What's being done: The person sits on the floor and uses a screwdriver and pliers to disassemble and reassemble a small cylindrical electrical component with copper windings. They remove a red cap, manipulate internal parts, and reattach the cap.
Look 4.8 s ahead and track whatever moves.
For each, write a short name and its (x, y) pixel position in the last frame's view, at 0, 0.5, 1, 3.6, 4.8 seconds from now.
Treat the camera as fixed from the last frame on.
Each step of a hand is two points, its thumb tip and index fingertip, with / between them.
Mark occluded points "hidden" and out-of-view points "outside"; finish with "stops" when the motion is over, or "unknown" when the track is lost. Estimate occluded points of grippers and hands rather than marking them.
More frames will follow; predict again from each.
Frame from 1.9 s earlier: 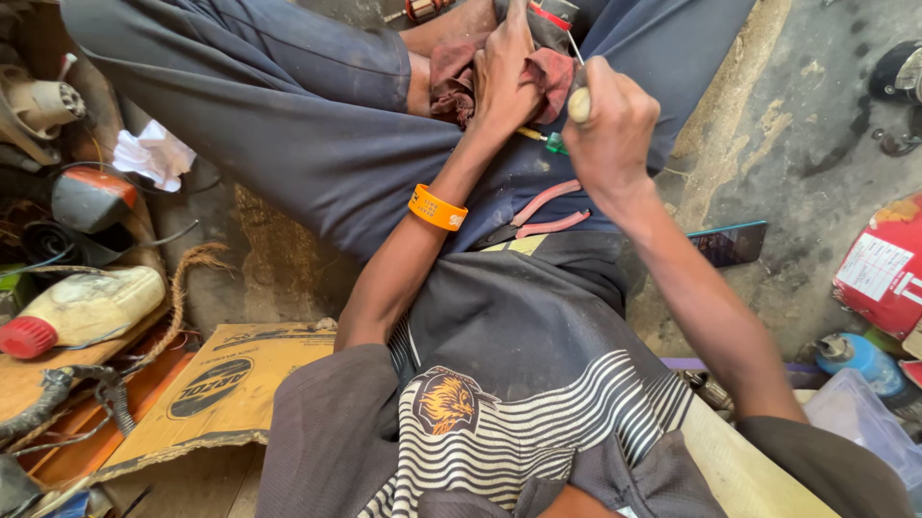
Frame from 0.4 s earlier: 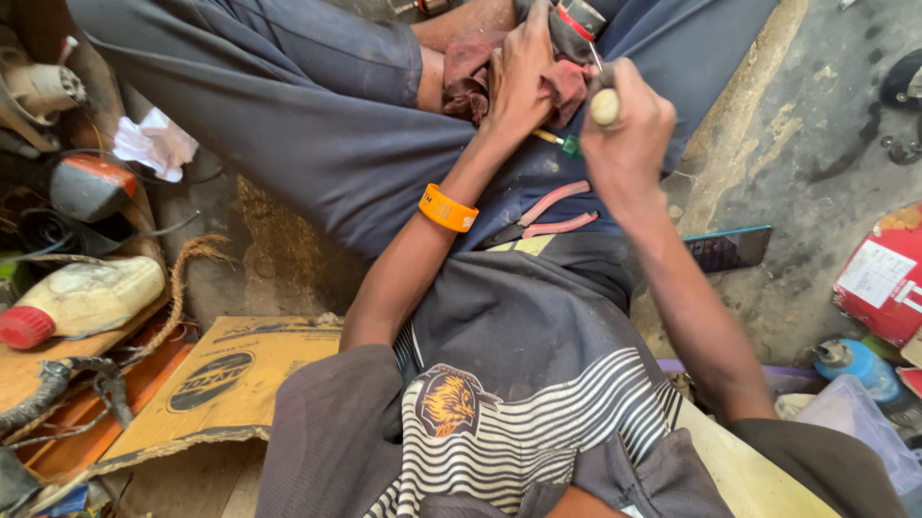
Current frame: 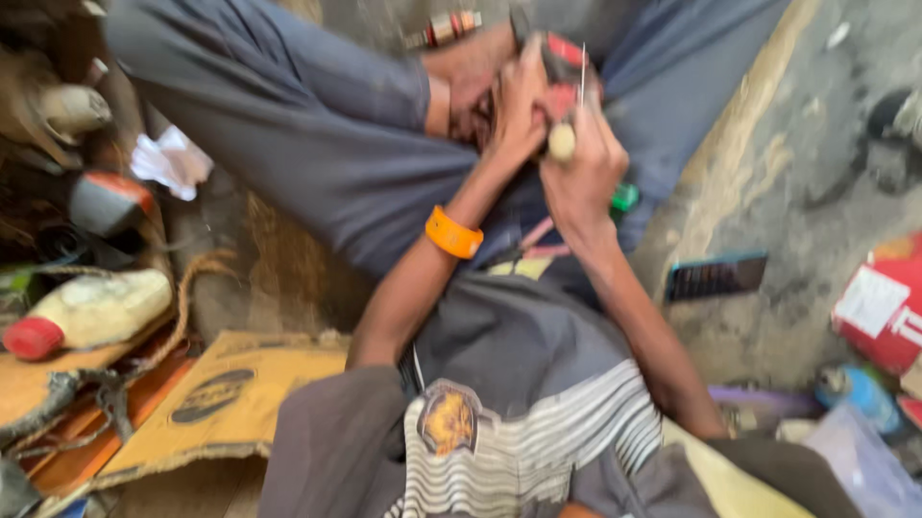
red cylindrical motor housing: (559, 56) (512, 31) (462, 20) outside outside
dirty red rag: (483, 101) (506, 89) (450, 87) (427, 26) hidden
wooden-handled thin screwdriver: (563, 138) (667, 116) (545, 99) stops
left hand: (566, 83)/(547, 47) (537, 49)/(515, 30) (507, 77)/outside (461, 10)/outside outside
right hand: (561, 125)/(571, 89) (617, 108)/(639, 81) (551, 132)/(542, 71) outside outside

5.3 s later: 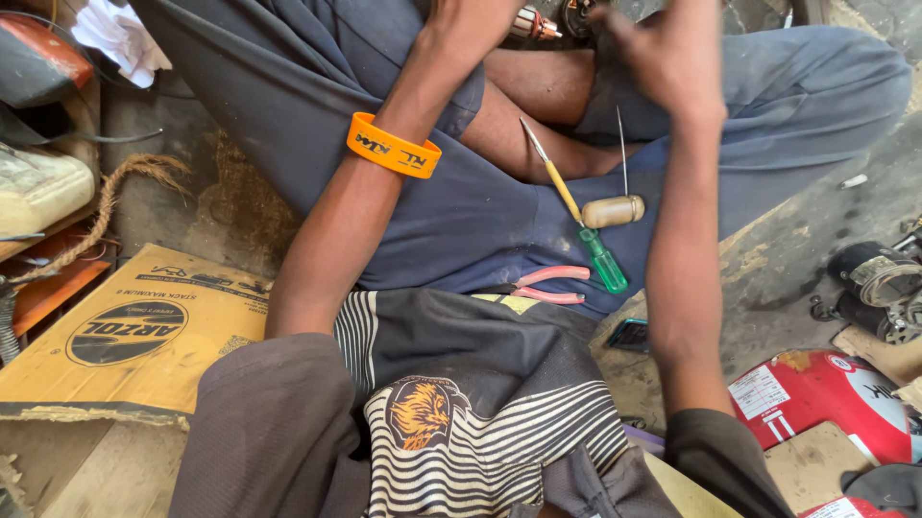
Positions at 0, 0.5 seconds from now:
right hand: (617, 20)/outside (641, 46)/outside

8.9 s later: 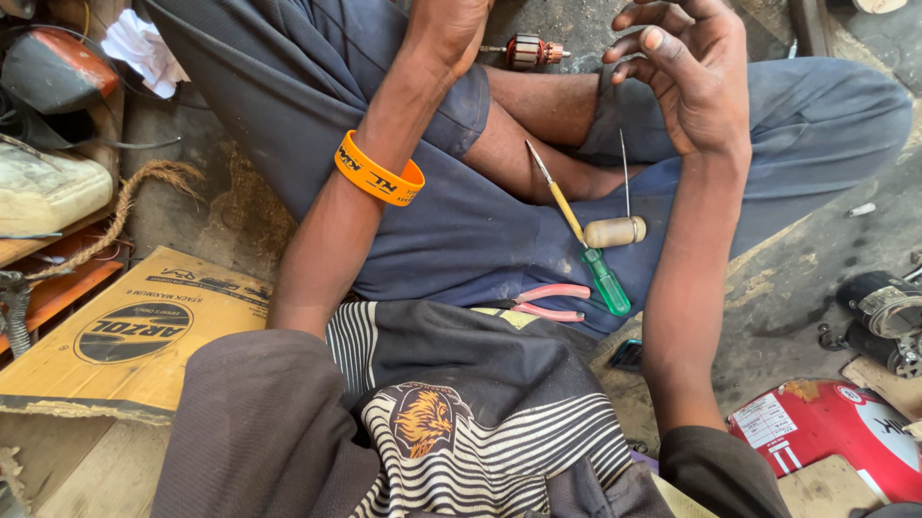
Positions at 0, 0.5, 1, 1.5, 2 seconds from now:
right hand: (651, 35)/(647, 1) (649, 36)/(644, 2) (640, 39)/outside (631, 11)/(654, 1) (634, 19)/(648, 14)

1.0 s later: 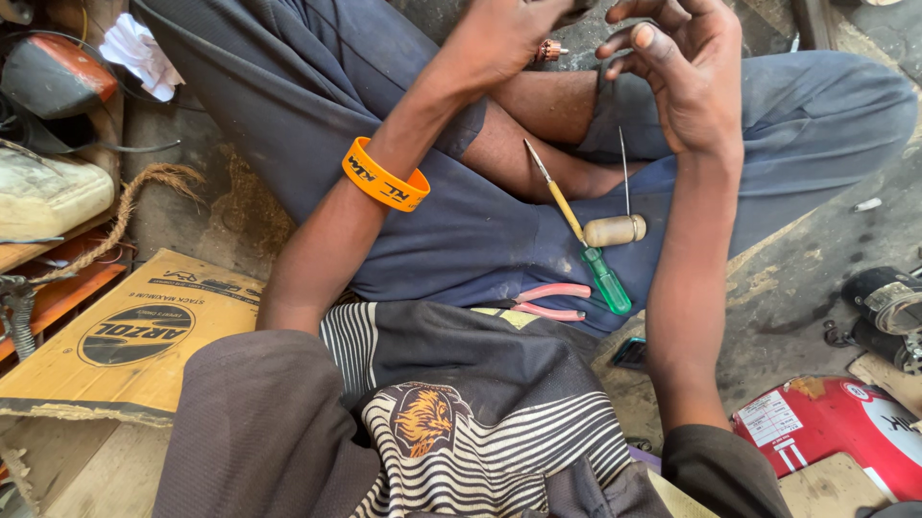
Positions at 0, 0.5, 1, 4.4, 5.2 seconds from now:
round brush-holder end cap: hidden (606, 15) (618, 25) (646, 28) (651, 22)
right hand: (641, 34)/outside (632, 5)/outside (635, 13)/(650, 8) (687, 20)/outside (684, 35)/outside

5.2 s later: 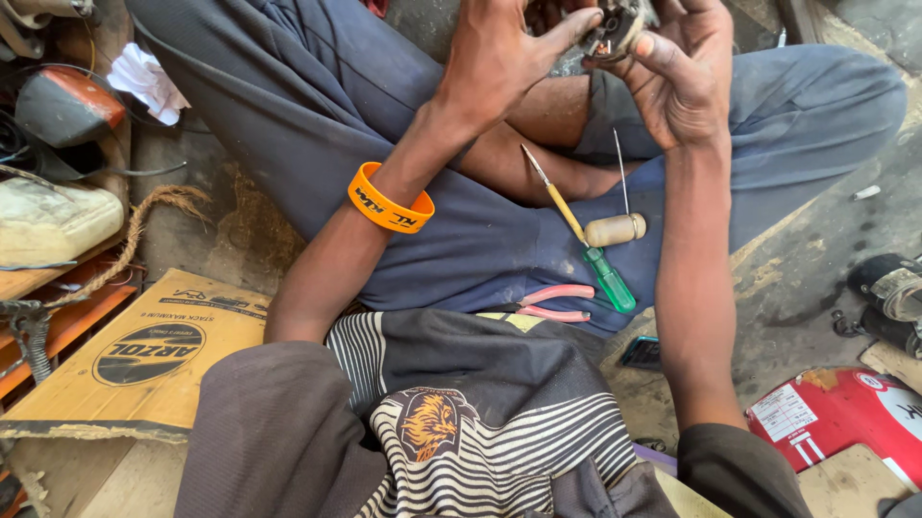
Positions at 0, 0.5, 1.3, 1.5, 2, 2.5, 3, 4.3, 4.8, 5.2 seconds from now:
round brush-holder end cap: (614, 29) (611, 27) (604, 27) (601, 24) (593, 14) (602, 11) (591, 8) outside stops
right hand: (645, 39)/outside (606, 65)/outside (587, 62)/outside (581, 56)/outside (590, 47)/outside (586, 49)/outside (650, 26)/outside (670, 106)/(688, 86) (659, 133)/(674, 114) (660, 106)/(681, 84)

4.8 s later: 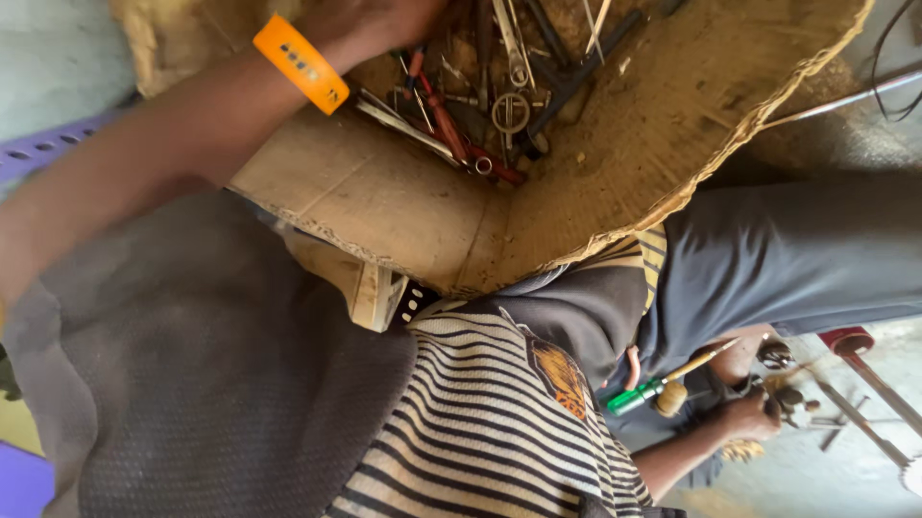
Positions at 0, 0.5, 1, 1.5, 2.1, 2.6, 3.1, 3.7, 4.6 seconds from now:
armature with copper windings: hidden hidden outside outside (882, 277) outside outside outside outside
piece of sandpaper: hidden hidden (365, 221) outside outside (906, 472) (860, 414) (822, 421) hidden
right hand: (764, 387)/(776, 388) (787, 379)/(803, 383) outside (912, 465)/outside (885, 470)/outside (884, 473)/outside (864, 425)/(877, 404) (851, 441)/(819, 419) (814, 405)/(794, 410)

